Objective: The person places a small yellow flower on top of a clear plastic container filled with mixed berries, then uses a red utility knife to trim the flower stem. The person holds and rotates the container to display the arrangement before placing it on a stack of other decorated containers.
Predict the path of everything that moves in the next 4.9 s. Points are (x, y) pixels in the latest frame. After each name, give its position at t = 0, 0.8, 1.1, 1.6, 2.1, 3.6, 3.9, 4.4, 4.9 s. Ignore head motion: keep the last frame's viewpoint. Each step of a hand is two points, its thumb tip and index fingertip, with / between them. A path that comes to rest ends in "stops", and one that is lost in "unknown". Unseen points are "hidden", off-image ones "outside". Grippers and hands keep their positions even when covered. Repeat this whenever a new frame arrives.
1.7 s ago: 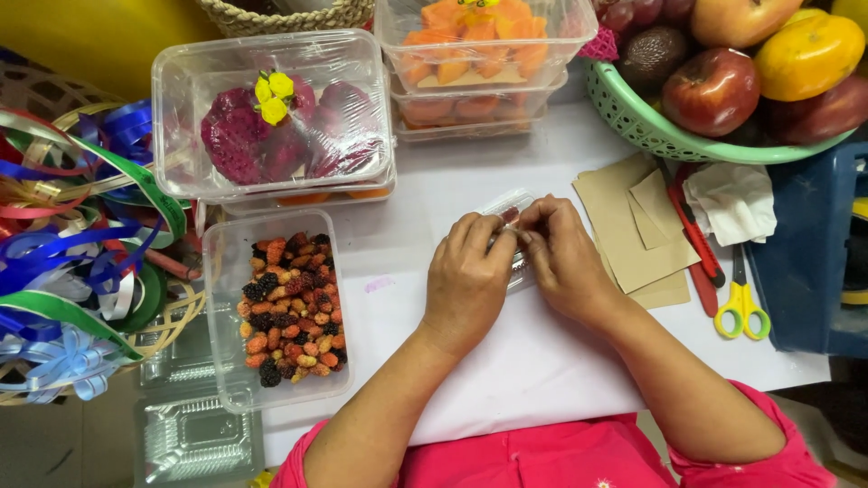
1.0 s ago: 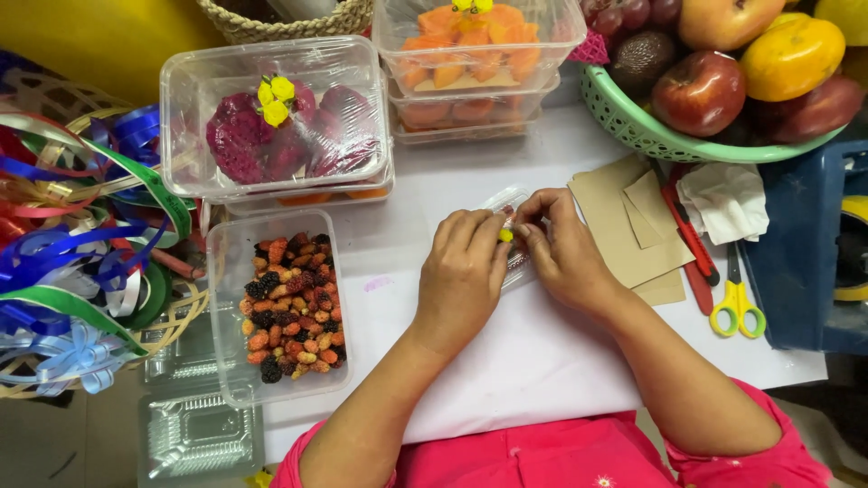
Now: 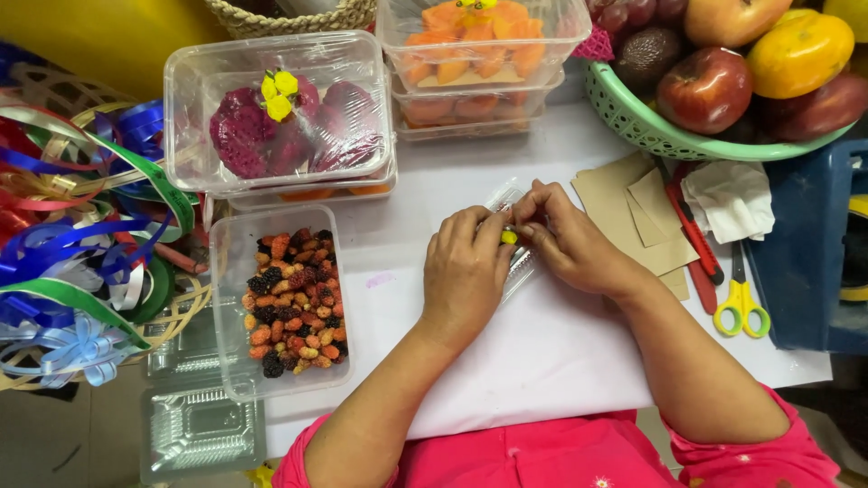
red utility knife: (693, 230) (693, 230) (693, 230) (693, 230) (679, 202) (596, 257) (592, 243) (593, 241) (614, 249)
left hand: (506, 249)/(503, 217) (513, 251)/(503, 220) (504, 250)/(507, 230) (509, 231)/(509, 227) (510, 223)/(502, 224) stops
right hand: (525, 224)/(522, 214) (527, 228)/(526, 216) (535, 225)/(534, 213) (536, 226)/(532, 210) (671, 225)/(675, 209) (636, 273)/(620, 256) (629, 261)/(615, 241) (618, 262)/(612, 238) (655, 264)/(635, 244)

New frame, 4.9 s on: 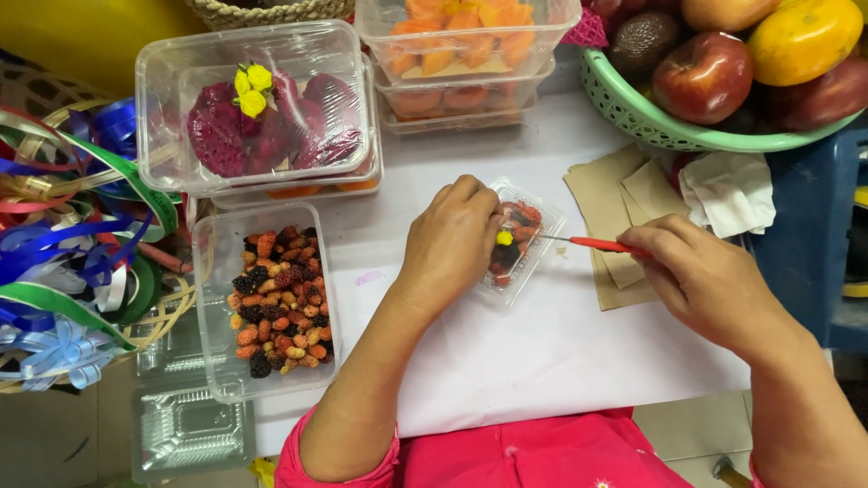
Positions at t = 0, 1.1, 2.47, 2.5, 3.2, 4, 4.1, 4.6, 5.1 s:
red utility knife: (606, 245) (580, 235) (592, 249) (591, 250) (601, 239) (591, 244) stops
left hand: (500, 217)/(492, 218) (501, 220)/(491, 222) (501, 251)/(495, 227) (496, 262)/(495, 228) (504, 218)/(503, 218) (490, 222)/(503, 226) (491, 257)/(508, 222) (517, 218)/(511, 219) (517, 218)/(507, 219)
right hand: (648, 260)/(627, 239) (598, 249)/(592, 228) (614, 260)/(606, 245) (615, 259)/(608, 245) (627, 248)/(615, 232) (602, 256)/(594, 237) stops

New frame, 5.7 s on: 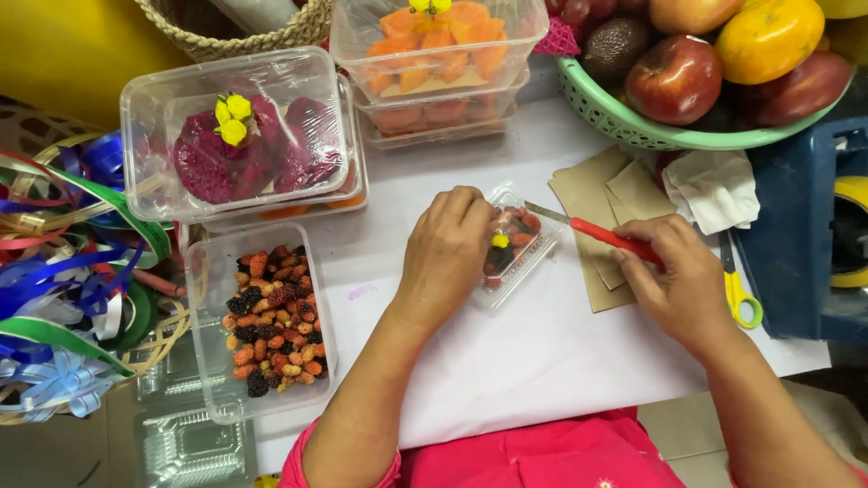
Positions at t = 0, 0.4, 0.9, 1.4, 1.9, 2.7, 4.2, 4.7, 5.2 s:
small clear clamshell container of berries: (507, 245) (506, 249) (506, 249) (506, 249) (499, 246) (497, 241) (489, 237) (486, 239) (535, 266)
small yellow flower: (500, 241) (499, 241) (500, 242) (502, 244) (498, 242) (497, 242) (488, 227) (487, 232) (538, 254)
red utility knife: (605, 236) (620, 210) (619, 238) stops
left hand: (480, 221)/(483, 217) (491, 220)/(495, 221) (512, 238)/(510, 238) (504, 231)/(507, 215) (489, 262)/(490, 250) (492, 262)/(497, 252) (461, 264)/(445, 194) (475, 251)/(420, 190) (521, 291)/(511, 245)
right hand: (624, 251)/(621, 234) (636, 235)/(640, 214) (532, 238)/(528, 224) (530, 220)/(527, 227) (540, 247)/(531, 243) (529, 247)/(515, 240) (554, 226)/(560, 199) (527, 238)/(544, 204) (575, 224)/(595, 192)

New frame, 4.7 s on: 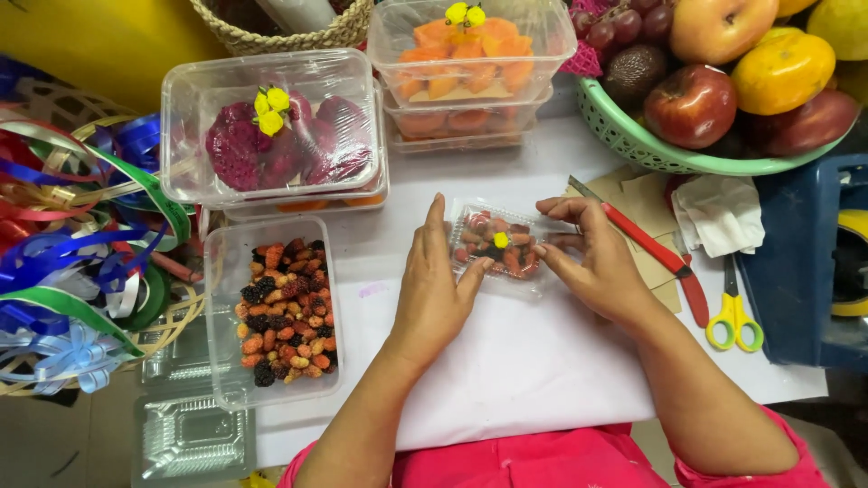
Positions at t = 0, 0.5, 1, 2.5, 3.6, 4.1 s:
small clear clamshell container of berries: (499, 247) (547, 275) (532, 275) (541, 271) (530, 272) (534, 282)
small yellow flower: (500, 240) (551, 264) (542, 269) (545, 269) (537, 261) (546, 276)
left hand: (488, 257)/(438, 194) (534, 298)/(524, 254) (486, 261)/(505, 246) (491, 277)/(503, 220) (504, 282)/(494, 217) (518, 292)/(516, 231)
right hand: (539, 249)/(557, 217) (588, 237)/(609, 207) (583, 294)/(600, 290) (633, 296)/(673, 243) (612, 350)/(632, 269) (580, 367)/(585, 294)

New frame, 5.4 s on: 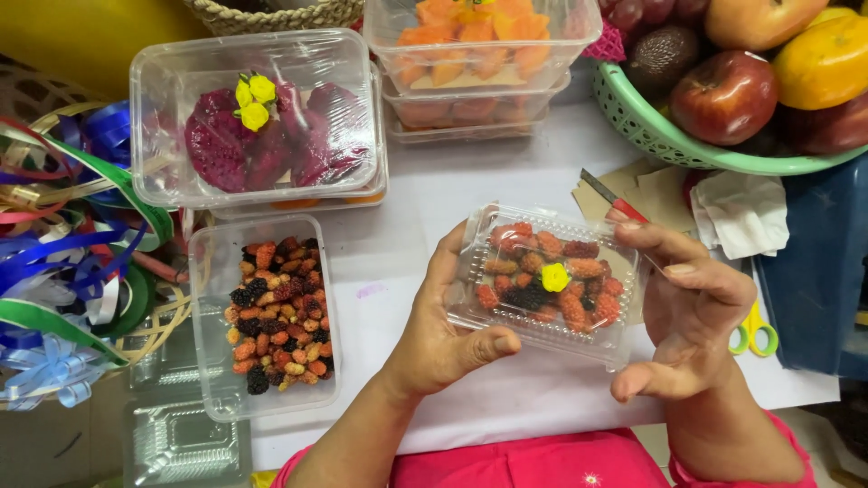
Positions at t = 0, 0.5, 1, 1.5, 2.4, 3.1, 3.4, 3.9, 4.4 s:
small clear clamshell container of berries: (545, 285) (555, 289) (561, 277) (564, 281) (537, 252) (522, 240) (516, 241) (542, 265) (540, 263)
small yellow flower: (553, 278) (558, 285) (574, 276) (577, 280) (546, 248) (524, 233) (523, 236) (555, 258) (553, 259)
left hand: (512, 343)/(483, 219) (526, 345)/(494, 221) (547, 331)/(503, 219) (552, 334)/(514, 223) (520, 300)/(481, 211) (502, 279)/(468, 208) (498, 274)/(460, 195) (526, 308)/(492, 216) (529, 306)/(495, 211)
right hand: (621, 394)/(680, 275) (646, 404)/(703, 283) (617, 407)/(646, 315) (616, 411)/(638, 312) (611, 318)/(648, 229) (606, 271)/(631, 209) (622, 246)/(643, 199) (590, 353)/(618, 282) (574, 364)/(584, 288)

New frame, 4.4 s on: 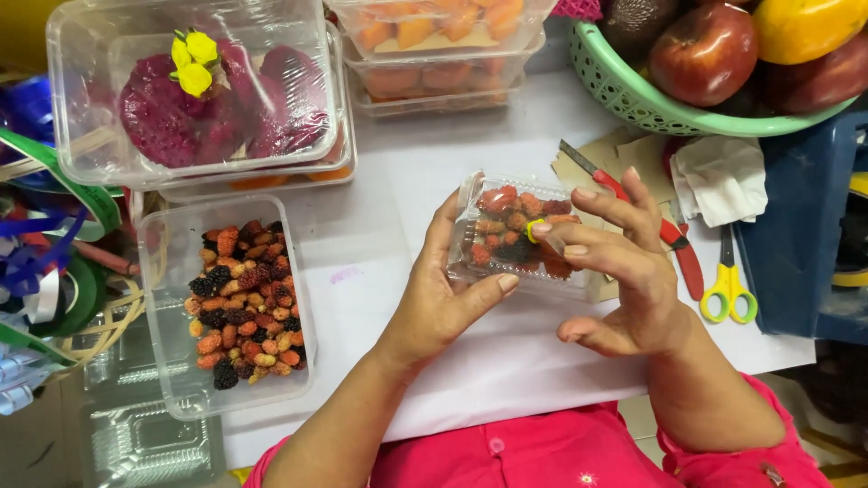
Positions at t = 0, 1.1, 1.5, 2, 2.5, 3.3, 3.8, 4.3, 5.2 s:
small clear clamshell container of berries: (522, 235) (525, 231) (520, 232) (521, 230) (519, 228) (518, 222) (522, 230) (509, 223) (506, 212)
small yellow flower: (536, 230) (535, 222) (520, 222) (520, 219) (518, 216) (517, 205) (527, 216) (509, 212) (506, 208)
left hand: (512, 280)/(474, 182) (504, 272)/(467, 184) (493, 264)/(467, 182) (489, 257)/(482, 204) (485, 254)/(477, 191) (488, 244)/(473, 184) (495, 252)/(480, 188) (476, 252)/(464, 187) (469, 261)/(459, 183)
right hand: (561, 338)/(569, 258) (616, 311)/(636, 215) (631, 247)/(633, 153) (593, 220)/(573, 161) (587, 222)/(575, 162) (641, 218)/(682, 156) unknown

